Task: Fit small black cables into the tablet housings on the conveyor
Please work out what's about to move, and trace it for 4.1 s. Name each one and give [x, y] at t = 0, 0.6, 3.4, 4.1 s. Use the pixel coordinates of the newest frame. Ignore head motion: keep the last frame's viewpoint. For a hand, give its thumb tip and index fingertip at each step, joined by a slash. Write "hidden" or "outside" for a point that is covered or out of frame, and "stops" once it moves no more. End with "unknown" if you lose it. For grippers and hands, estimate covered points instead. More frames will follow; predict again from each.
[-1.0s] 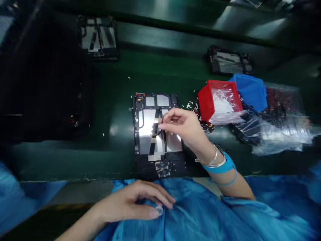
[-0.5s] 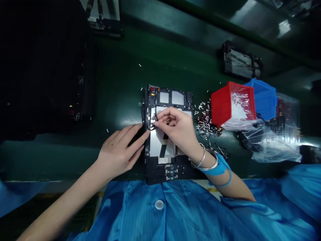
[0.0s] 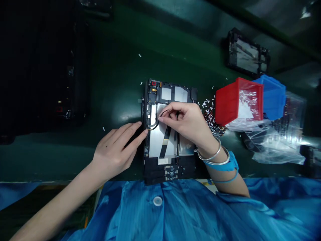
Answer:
small black cable: hidden hidden [230, 154] [234, 139]
left hand: [133, 141]/[147, 132] [148, 146]/[153, 130] unknown
right hand: [159, 119]/[161, 119] [159, 117]/[160, 118] [236, 156]/[229, 157] [243, 144]/[240, 144]

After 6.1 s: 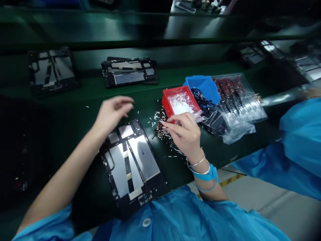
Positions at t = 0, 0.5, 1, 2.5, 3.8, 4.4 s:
black tablet housing with silver panels: [130, 72] [136, 66] hidden [135, 156] stops
small black cable: [158, 129] [164, 129] [176, 131] [115, 161] [118, 154] [114, 159]
left hand: [135, 104]/[133, 101] [121, 63]/[119, 65] unknown
right hand: [167, 124]/[161, 125] [173, 127]/[168, 128] [178, 127]/[178, 128] [114, 156]/[115, 158] [121, 148]/[119, 149] [131, 146]/[130, 143]

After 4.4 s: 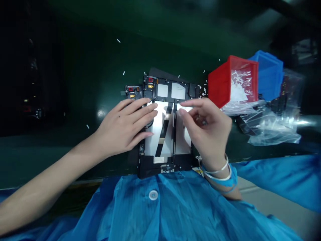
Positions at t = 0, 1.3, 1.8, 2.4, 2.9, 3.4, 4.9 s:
black tablet housing with silver panels: [133, 94] [133, 94] [133, 94] [167, 145] [159, 140] stops
black tablet housing with silver panels: [168, 125] hidden outside stops
small black cable: hidden hidden hidden [244, 137] [194, 128] [194, 126] [192, 120]
right hand: [180, 111]/[179, 108] [244, 135]/[236, 134] [236, 124]/[232, 124] [242, 134]/[240, 136] [201, 133]/[194, 134] [201, 128]/[193, 125] [196, 121]/[190, 122]

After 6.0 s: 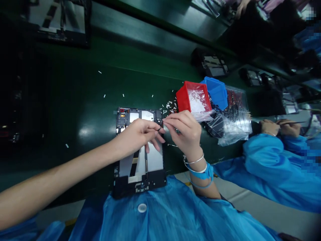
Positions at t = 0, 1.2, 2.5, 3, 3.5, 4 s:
small black cable: [162, 125] [122, 147] [126, 139] [126, 139] [125, 138] [124, 143]
left hand: [160, 134]/[166, 135] [101, 164]/[117, 154] [117, 170]/[125, 155] [118, 167]/[124, 155] [118, 167]/[126, 153] [121, 149]/[129, 137]
right hand: [166, 123]/[160, 124] [123, 142]/[121, 136] [128, 134]/[127, 136] [127, 133]/[126, 135] [127, 132]/[126, 136] [147, 125]/[142, 121]

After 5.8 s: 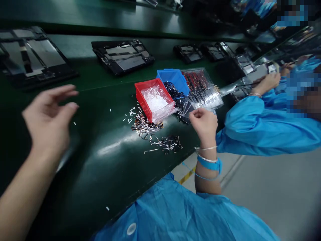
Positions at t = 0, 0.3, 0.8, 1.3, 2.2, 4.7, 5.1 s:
black tablet housing with silver panels: [123, 56] [123, 56] [123, 56] [123, 56] [123, 56] hidden [100, 141]
small black cable: hidden [181, 111] [167, 130] [133, 145] [131, 141] [146, 119] [139, 127]
right hand: [190, 115]/[188, 116] [184, 112]/[183, 113] [169, 124]/[171, 127] [135, 142]/[135, 141] [134, 141]/[130, 143] [151, 112]/[146, 116] [138, 123]/[140, 123]

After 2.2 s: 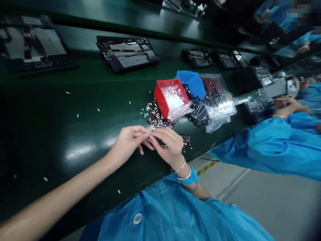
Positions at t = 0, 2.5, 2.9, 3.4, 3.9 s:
black tablet housing with silver panels: [128, 53] hidden [118, 131] [116, 134] [116, 134]
small black cable: [149, 135] [168, 115] [159, 122] [94, 139] [96, 138]
right hand: [152, 135]/[149, 136] [173, 110]/[168, 112] [158, 119]/[160, 118] [93, 137]/[93, 130] [93, 132]/[95, 133]

